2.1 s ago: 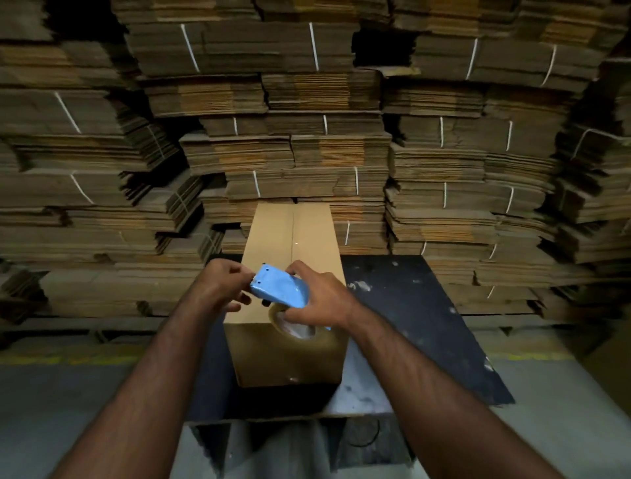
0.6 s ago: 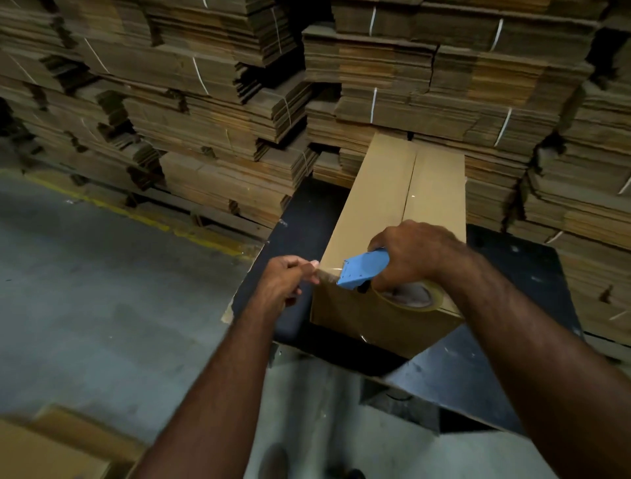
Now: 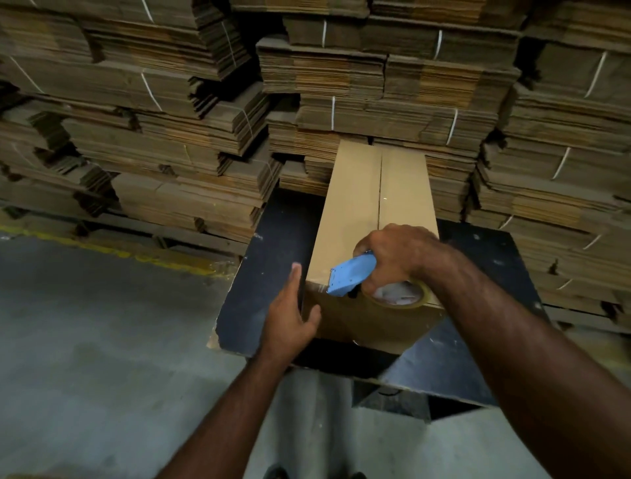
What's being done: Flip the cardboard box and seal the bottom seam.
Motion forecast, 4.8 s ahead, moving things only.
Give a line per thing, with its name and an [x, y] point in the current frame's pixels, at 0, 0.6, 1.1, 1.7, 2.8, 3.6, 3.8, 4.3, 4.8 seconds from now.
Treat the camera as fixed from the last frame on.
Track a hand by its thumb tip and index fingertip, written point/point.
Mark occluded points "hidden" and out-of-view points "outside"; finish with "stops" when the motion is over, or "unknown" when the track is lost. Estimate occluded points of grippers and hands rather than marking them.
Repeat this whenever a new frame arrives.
blue tape dispenser with tape roll: [371, 278] [378, 282] [404, 269] [414, 258] [446, 266] [495, 288] [505, 295] [505, 305] [505, 303]
left hand: [318, 306]/[297, 262] [324, 307]/[324, 260] [334, 277]/[332, 247] [348, 275]/[339, 236] [378, 285]/[383, 240] [404, 294]/[414, 248] [406, 294]/[417, 247] [441, 310]/[462, 266] [433, 306]/[467, 272]
right hand: [361, 290]/[355, 261] [366, 291]/[359, 260] [403, 277]/[386, 251] [408, 266]/[393, 239] [437, 270]/[417, 239] [489, 298]/[467, 258] [497, 305]/[480, 264] [497, 312]/[480, 272] [497, 308]/[475, 274]

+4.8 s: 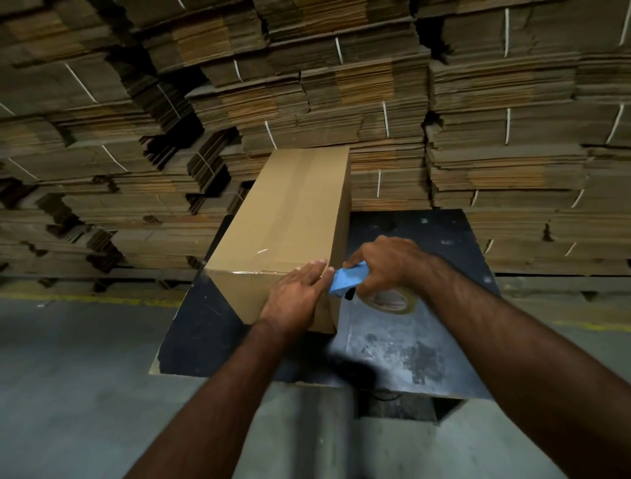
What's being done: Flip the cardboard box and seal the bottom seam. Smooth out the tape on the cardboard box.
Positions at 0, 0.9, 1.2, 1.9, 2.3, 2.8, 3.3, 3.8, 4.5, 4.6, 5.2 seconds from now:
blue tape dispenser with tape roll: [365, 284] [420, 307] [413, 325] [398, 326] stops
left hand: [306, 300]/[333, 261] [304, 309]/[330, 264] [305, 307]/[329, 264] [307, 308]/[320, 277] [185, 280]/[207, 292] [196, 277]/[199, 281] [206, 274]/[212, 281] [203, 260]/[208, 266] [192, 251]/[218, 253] [188, 246]/[217, 253] [220, 275]/[223, 249]
right hand: [354, 291]/[345, 262] [403, 319]/[408, 290] [399, 345]/[404, 311] [333, 238]/[343, 210] [209, 254]/[215, 237] [199, 256]/[212, 241] [200, 258]/[215, 243] [205, 265]/[218, 240] [208, 269]/[218, 243] [206, 270]/[214, 242] [237, 284]/[245, 251]

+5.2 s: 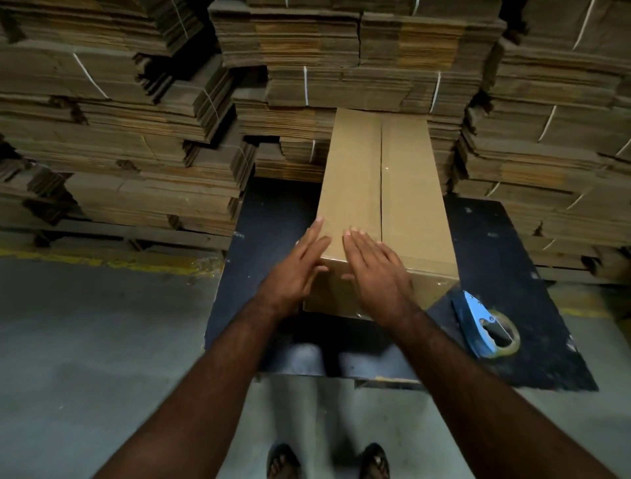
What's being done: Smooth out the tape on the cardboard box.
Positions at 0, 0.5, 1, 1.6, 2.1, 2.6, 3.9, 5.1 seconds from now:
left hand: [325, 265]/[329, 233] [323, 267]/[334, 232] [347, 272]/[353, 241] [379, 273]/[372, 239] [390, 279]/[394, 242] [397, 285]/[404, 246] [439, 284]/[448, 249] [415, 286]/[438, 253]
right hand: [343, 276]/[351, 237] [356, 268]/[368, 234] [371, 279]/[381, 237] [395, 280]/[401, 243] [412, 280]/[414, 243] [429, 284]/[422, 253] [461, 291]/[465, 249] [468, 264]/[459, 255]

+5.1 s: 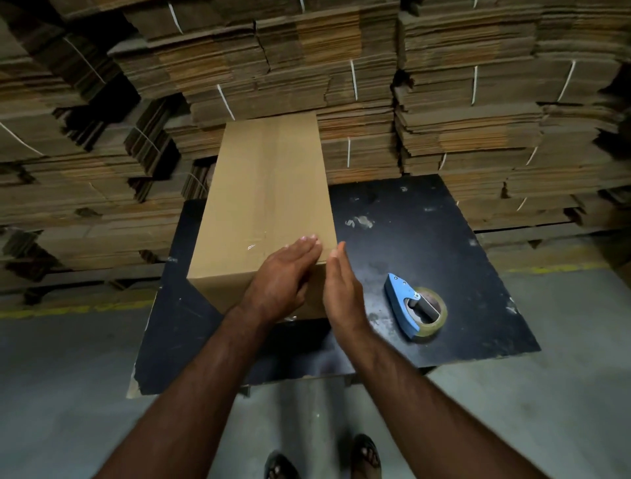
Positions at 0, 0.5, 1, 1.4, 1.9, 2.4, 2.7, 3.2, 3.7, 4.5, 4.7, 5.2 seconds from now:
brown cardboard box: [264, 217] [264, 217] [264, 217] [264, 217] [264, 217] [269, 221] [270, 238] [273, 243] [260, 218] [237, 217] [288, 212] [294, 238]
left hand: [300, 281]/[318, 244] [292, 279]/[319, 242] [293, 271]/[318, 236] [292, 270]/[315, 237] [287, 277]/[299, 239] [193, 269]/[186, 245] [165, 239]/[175, 250] [219, 206]/[206, 209] [232, 170]/[220, 169] [189, 198]/[185, 208] [225, 189]/[215, 179] [244, 263]/[228, 235]
right hand: [332, 251]/[338, 242] [330, 235]/[336, 236] [341, 248]/[338, 246] [335, 255]/[336, 249] [322, 250]/[340, 233] [319, 247]/[340, 231] [322, 240]/[329, 251] [289, 221]/[318, 227] [258, 188]/[270, 196] [255, 156]/[257, 150] [306, 168]/[303, 164] [313, 258]/[335, 226]

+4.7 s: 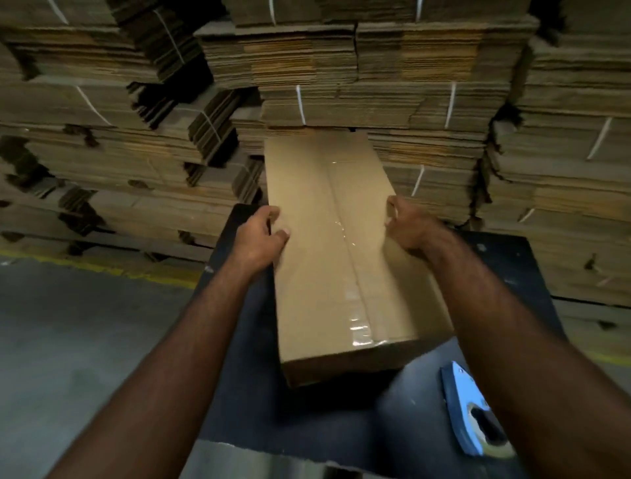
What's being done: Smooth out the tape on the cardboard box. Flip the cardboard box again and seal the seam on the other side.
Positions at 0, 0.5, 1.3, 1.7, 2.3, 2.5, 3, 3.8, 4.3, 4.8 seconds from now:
brown cardboard box: [347, 255] [352, 302] [349, 276] stops
blue tape dispenser with tape roll: [475, 413] [475, 413] [475, 413] [479, 410] [599, 436] [513, 448] [364, 445] [406, 413] [364, 368] [336, 353]
left hand: [289, 229]/[279, 212] [298, 346]/[284, 297] [327, 363]/[340, 327] [341, 370]/[345, 327] [359, 366]/[345, 334] [379, 339]/[389, 374] [315, 390]/[322, 398] [284, 337]/[285, 362] [241, 328]/[238, 339] [252, 327]/[252, 340]
right hand: [388, 221]/[384, 214] [385, 363]/[420, 322] [460, 421]/[481, 387] [454, 421]/[482, 394] outside/[593, 400] [572, 419]/[489, 417] [365, 425]/[345, 410] [401, 465]/[397, 364] [357, 402]/[351, 330] [324, 381]/[328, 323]

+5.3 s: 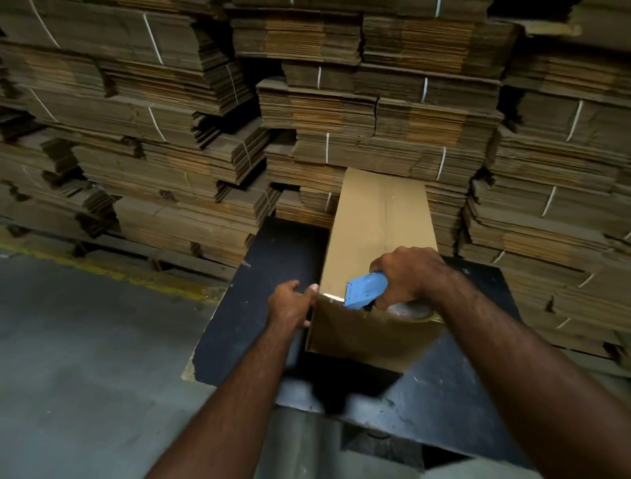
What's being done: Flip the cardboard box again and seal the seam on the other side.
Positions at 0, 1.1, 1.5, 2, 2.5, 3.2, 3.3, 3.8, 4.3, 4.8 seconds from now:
blue tape dispenser with tape roll: [381, 295] [386, 288] [425, 294] [433, 291] [452, 304] [486, 318] [487, 321] [490, 332] [509, 347] [474, 336]
left hand: [314, 284]/[298, 281] [336, 302]/[329, 282] [325, 286]/[332, 264] [349, 311]/[357, 273] [390, 323]/[393, 281] [423, 330]/[430, 285] [417, 334]/[427, 287] [431, 333]/[440, 286] [424, 344]/[442, 303] [424, 340]/[450, 303]
right hand: [371, 306]/[374, 280] [380, 298]/[364, 266] [414, 301]/[399, 269] [426, 299]/[406, 267] [443, 311]/[428, 279] [476, 323]/[458, 286] [477, 324]/[459, 287] [480, 338]/[468, 299] [501, 355]/[488, 315] [463, 345]/[462, 323]

